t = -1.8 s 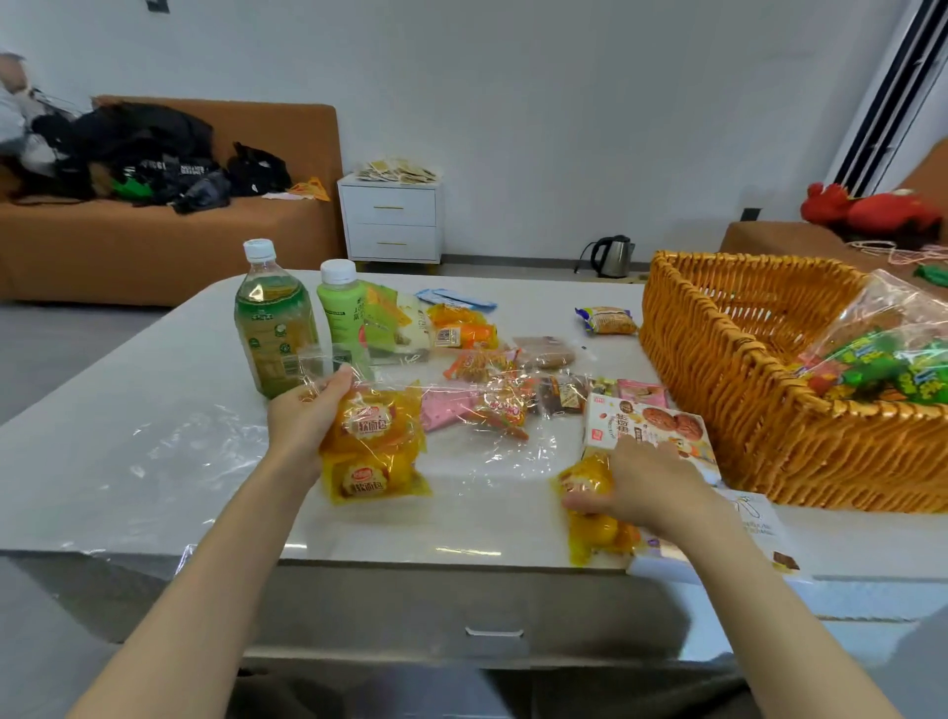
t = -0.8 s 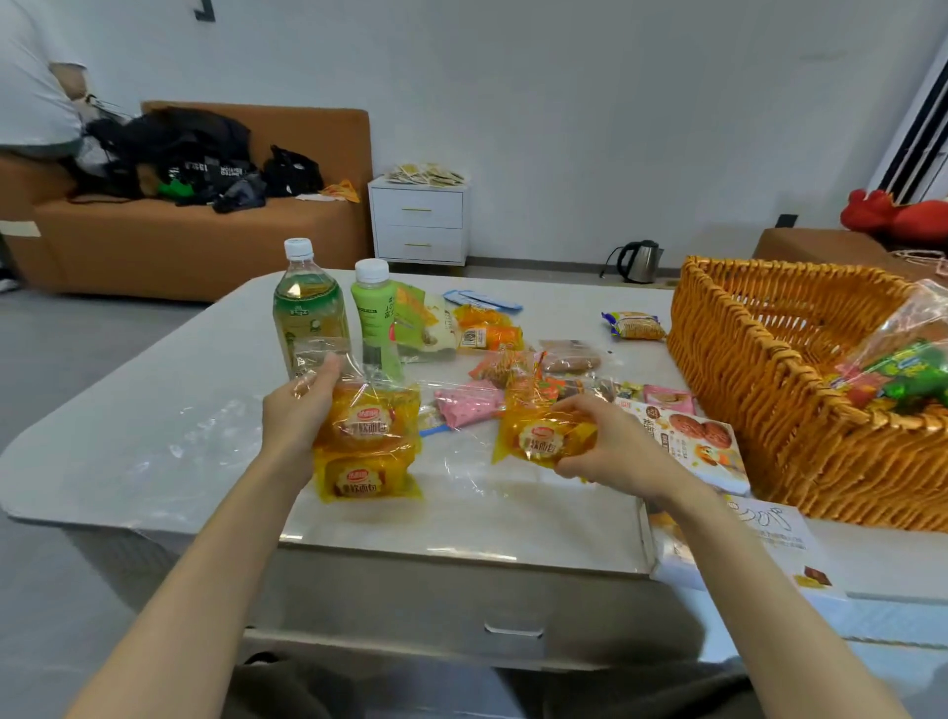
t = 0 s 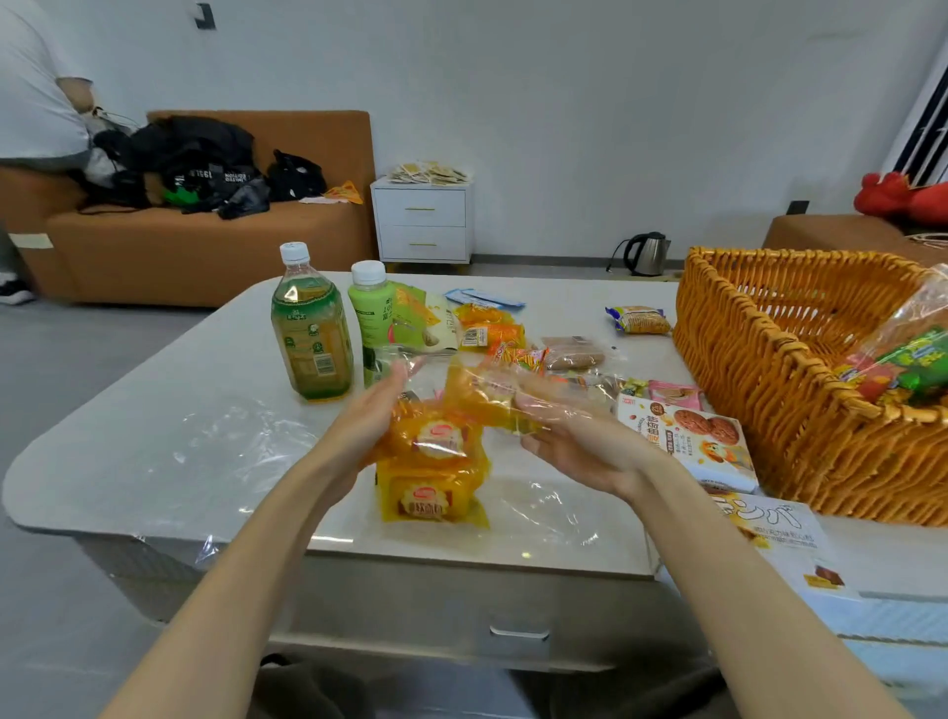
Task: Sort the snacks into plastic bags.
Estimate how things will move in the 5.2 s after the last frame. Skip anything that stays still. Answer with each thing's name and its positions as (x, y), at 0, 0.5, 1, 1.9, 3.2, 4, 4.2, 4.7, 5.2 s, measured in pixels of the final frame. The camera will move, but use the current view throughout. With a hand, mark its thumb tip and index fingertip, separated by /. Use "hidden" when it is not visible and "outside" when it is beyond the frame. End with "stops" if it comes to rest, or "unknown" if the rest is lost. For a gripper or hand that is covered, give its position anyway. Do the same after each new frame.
clear plastic bag with yellow bread packets: (459, 448) (478, 451) (488, 468) (464, 475) (452, 485) stops
yellow wrapped bread packet: (483, 394) (469, 389) (452, 402) hidden (417, 428) stops
yellow wrapped bread packet: (483, 316) (483, 316) (483, 316) (483, 316) (462, 319) (497, 357) (508, 411) (626, 412) (617, 402)
orange-yellow bread packet with barcode: (490, 335) (490, 335) (490, 335) (490, 335) hidden (433, 321) (431, 378) (340, 424) (368, 442)
left hand: (406, 358)/(419, 358) (453, 378)/(440, 371) (480, 418)/(465, 399) (464, 410)/(453, 393) (429, 357)/(429, 332) (407, 297)/(421, 301) (429, 338)/(430, 336) (347, 368)/(348, 379) (384, 388)/(382, 403)
right hand: (511, 404)/(494, 386) (481, 391)/(483, 369) (485, 396)/(487, 401) (555, 383)/(547, 385) (478, 330)/(468, 323) (473, 331)/(466, 322) (480, 373)/(478, 361) (619, 417)/(631, 388) (592, 381)/(632, 361)

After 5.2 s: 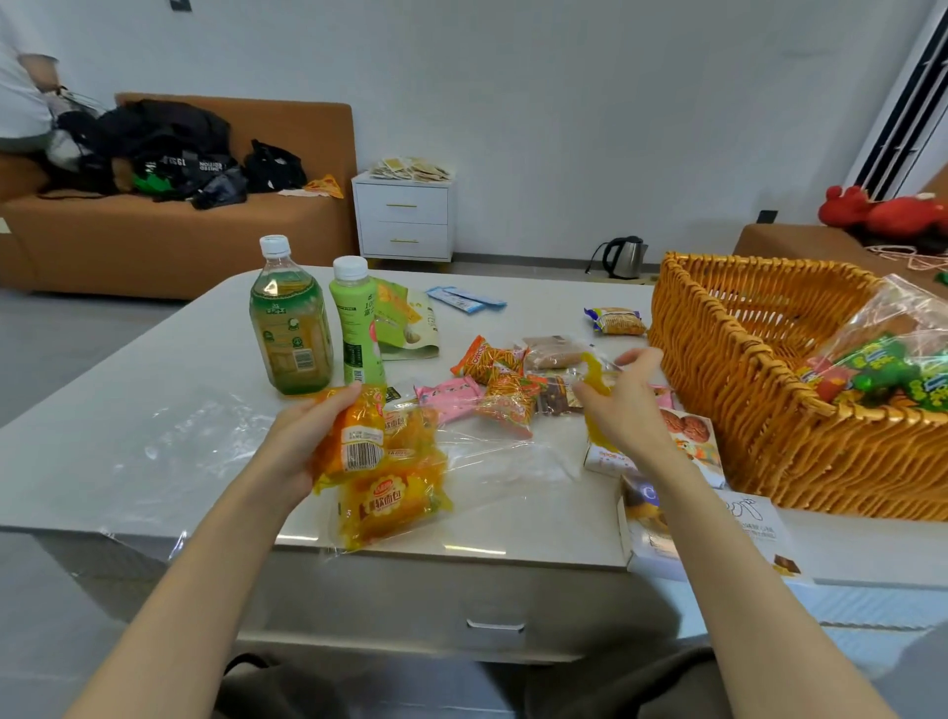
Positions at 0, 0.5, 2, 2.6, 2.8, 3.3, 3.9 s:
clear plastic bag with yellow bread packets: (432, 483) (438, 481) (419, 475) (417, 471) (417, 469) (418, 473) (416, 477)
yellow wrapped bread packet: (407, 427) (407, 427) (393, 427) (387, 424) (382, 418) hidden hidden
yellow wrapped bread packet: (598, 400) (545, 451) (461, 466) (455, 484) (459, 475) (469, 481) (459, 478)
orange-yellow bread packet with barcode: (353, 437) (367, 442) (600, 393) (459, 436) (439, 432) (426, 434) (405, 435)
left hand: (370, 384)/(367, 399) (384, 391)/(378, 407) (390, 387)/(366, 374) (382, 428)/(360, 403) (390, 429)/(367, 401) (429, 479)/(380, 396) (421, 438)/(393, 383)
right hand: (575, 379)/(613, 360) (517, 431)/(513, 404) (615, 361)/(626, 361) (480, 424)/(460, 423) (467, 427)/(470, 421) (459, 430)/(463, 425) (436, 421)/(431, 422)

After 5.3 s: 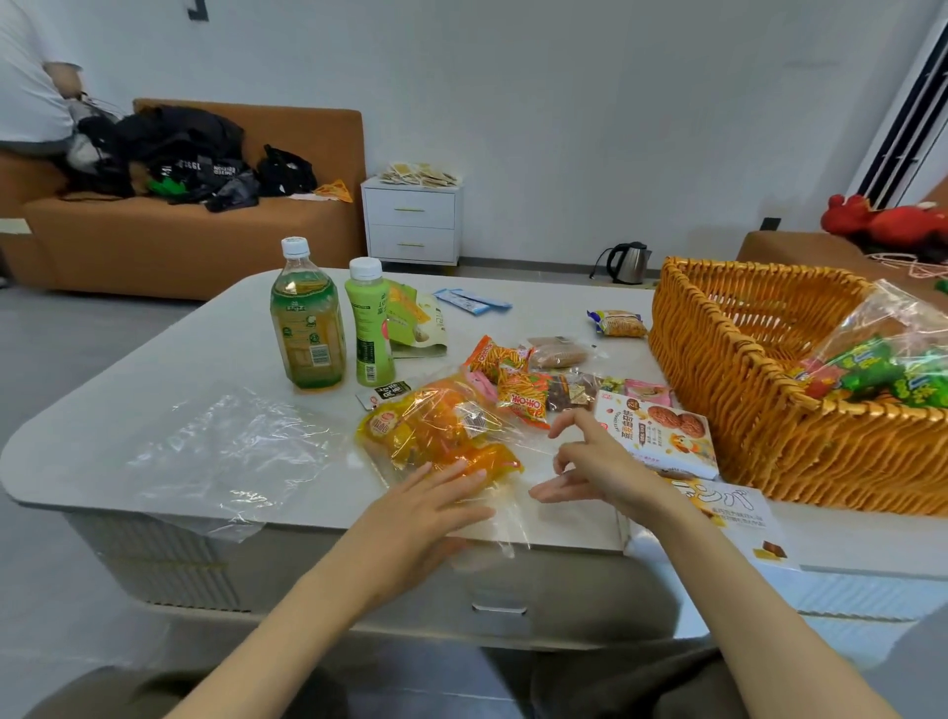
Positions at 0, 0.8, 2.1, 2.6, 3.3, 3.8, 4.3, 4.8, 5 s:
clear plastic bag with yellow bread packets: (444, 445) (435, 455) (439, 462) (430, 447) (423, 454) (427, 440) (500, 417) (760, 336) outside
yellow wrapped bread packet: (481, 458) (433, 479) (442, 501) (433, 477) (441, 483) (443, 469) (532, 391) (784, 264) outside
orange-yellow bread packet with barcode: (449, 409) (442, 423) (452, 440) (453, 423) (441, 429) (457, 418) (503, 469) (728, 413) (884, 302)
left hand: (459, 566)/(498, 518) (377, 534)/(371, 533) (374, 509)/(362, 530) (414, 479)/(389, 489) (382, 516)/(376, 487) (377, 484)/(390, 464) (480, 421)/(432, 346) (654, 258)/(623, 242) (701, 201)/(656, 175)
right hand: (566, 467)/(547, 439) (522, 520)/(466, 482) (511, 494)/(532, 501) (472, 530)/(452, 488) (505, 516)/(510, 434) (518, 502)/(473, 442) (594, 363)/(563, 361) (806, 275)/(822, 222) outside

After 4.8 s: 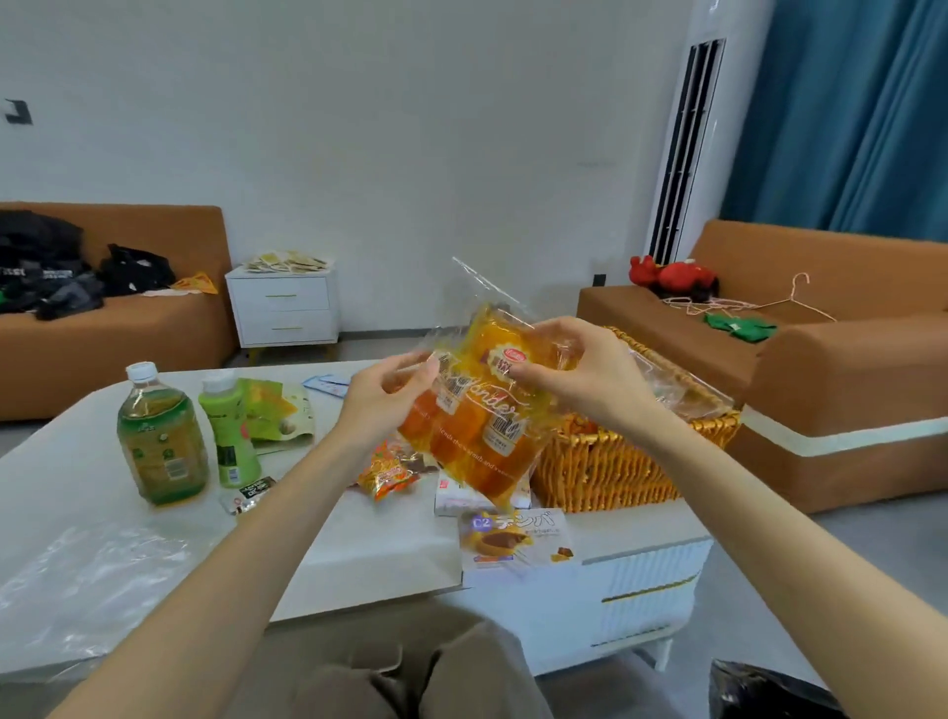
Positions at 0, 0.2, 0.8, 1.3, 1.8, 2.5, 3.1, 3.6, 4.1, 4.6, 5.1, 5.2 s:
clear plastic bag with yellow bread packets: (481, 403) (564, 329) (602, 392) (600, 399) (607, 386) stops
yellow wrapped bread packet: (507, 353) (598, 279) (606, 386) (604, 393) (606, 390) hidden hidden hidden hidden hidden hidden hidden
orange-yellow bread packet with barcode: (496, 449) (567, 368) hidden hidden hidden hidden hidden hidden hidden hidden hidden hidden
clear plastic bag: (81, 590) (81, 590) (81, 590) (81, 590) (81, 590) (81, 590) (96, 562) (140, 560) (199, 563) (239, 588) (270, 534) (271, 526)
pink snack packet: (349, 455) (349, 455) (349, 455) (349, 455) (349, 455) (349, 455) (349, 455) (339, 460) (358, 481) (373, 479) stops
left hand: (437, 354)/(427, 341) (472, 309)/(449, 290) (568, 385)/(557, 365) (564, 385)/(561, 369) (570, 380)/(550, 355) (400, 443)/(397, 402) (241, 557)/(229, 526) (283, 549)/(282, 526) (287, 645)/(280, 539) (246, 558)/(216, 504) (202, 495)/(205, 496) (213, 492)/(218, 496)
right hand: (508, 362)/(525, 325) (594, 289)/(619, 264) (628, 388)/(638, 398) (616, 396)/(637, 376) (632, 380)/(641, 363) (503, 437)/(492, 411) (376, 504)/(377, 468) (327, 488)/(320, 461) (339, 490)/(335, 482) (323, 527)/(323, 528) (375, 457)/(374, 458) (379, 458)/(382, 457)

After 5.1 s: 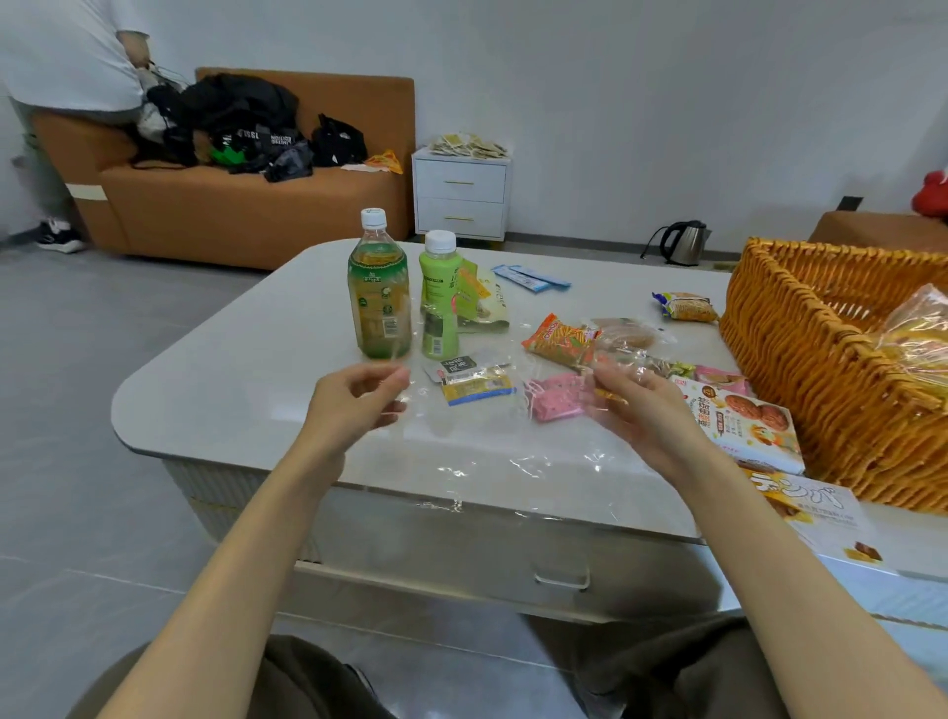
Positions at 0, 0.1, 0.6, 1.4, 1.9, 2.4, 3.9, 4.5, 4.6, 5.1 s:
clear plastic bag: (496, 437) (502, 429) (536, 352) (554, 433) (540, 422) (543, 422) (526, 438) (411, 399) stops
pink snack packet: (557, 396) (557, 396) (557, 396) (557, 396) (557, 396) (557, 396) (557, 396) (557, 396) (550, 395) (532, 398)
left hand: (403, 371)/(403, 373) (416, 370)/(419, 375) (445, 352)/(460, 324) (598, 456)/(581, 384) (465, 343)/(464, 349) (450, 341)/(469, 340) (458, 338)/(481, 328) (314, 333)/(339, 335) stops
right hand: (591, 371)/(589, 372) (595, 374)/(599, 373) (603, 364)/(632, 342) (637, 375)/(612, 361) (632, 378)/(621, 370) (608, 378)/(588, 384) (523, 418)/(484, 386) (585, 393)/(570, 351) (569, 412)/(551, 366) (532, 391)/(528, 384)

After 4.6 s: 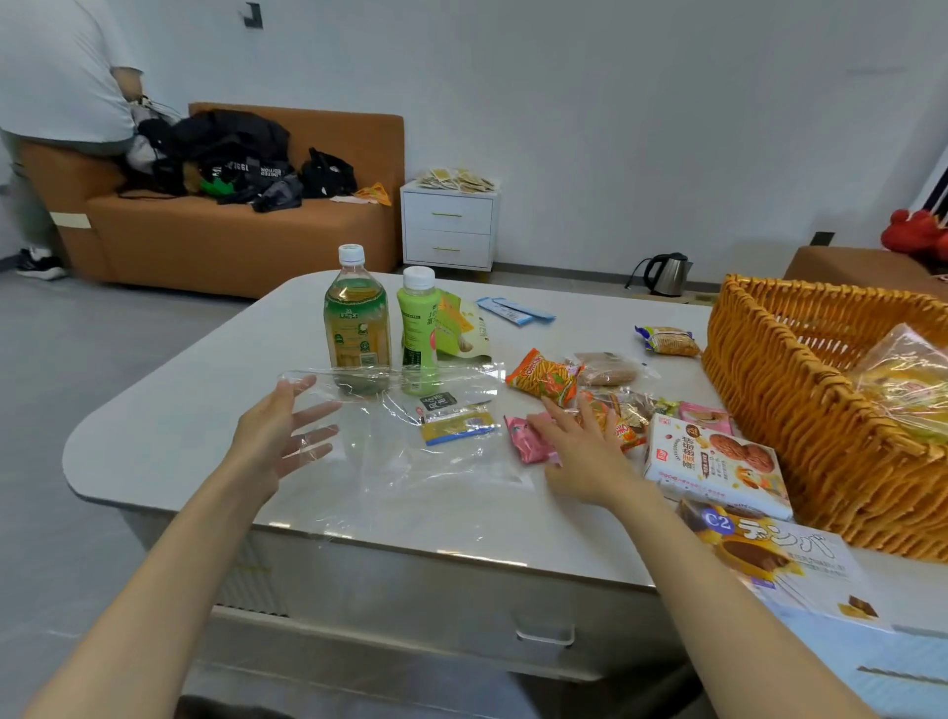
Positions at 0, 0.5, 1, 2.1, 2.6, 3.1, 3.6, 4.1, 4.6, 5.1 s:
clear plastic bag: (393, 445) (387, 446) (409, 445) (409, 417) (397, 413) (452, 412) (463, 430) (468, 438) (460, 345) (482, 347)
pink snack packet: (530, 437) (510, 441) (540, 487) stops
orange snack packet: (613, 420) (613, 420) (579, 423) (520, 384) (530, 329) (512, 372) (473, 400) (456, 413) (428, 375) (470, 370)
orange snack packet: (544, 377) (544, 377) (544, 377) (527, 371) (559, 298) (501, 374) (447, 393) (428, 409) (459, 344) (478, 332)
left hand: (287, 376)/(314, 379) (285, 371)/(312, 376) (310, 372)/(338, 380) (318, 348)/(344, 356) (294, 347)/(321, 351) (352, 346)/(389, 352) (414, 347)/(426, 358) (467, 402)/(449, 380) (390, 352)/(428, 365) (404, 354)/(407, 345)
right hand: (549, 455)/(531, 407) (510, 435)/(508, 426) (585, 456)/(581, 407) (518, 395)/(559, 388) (544, 339)/(587, 305) (509, 431)/(527, 363) (481, 445)/(496, 381) (474, 443)/(486, 407) (492, 380)/(518, 363) (539, 357)/(531, 352)

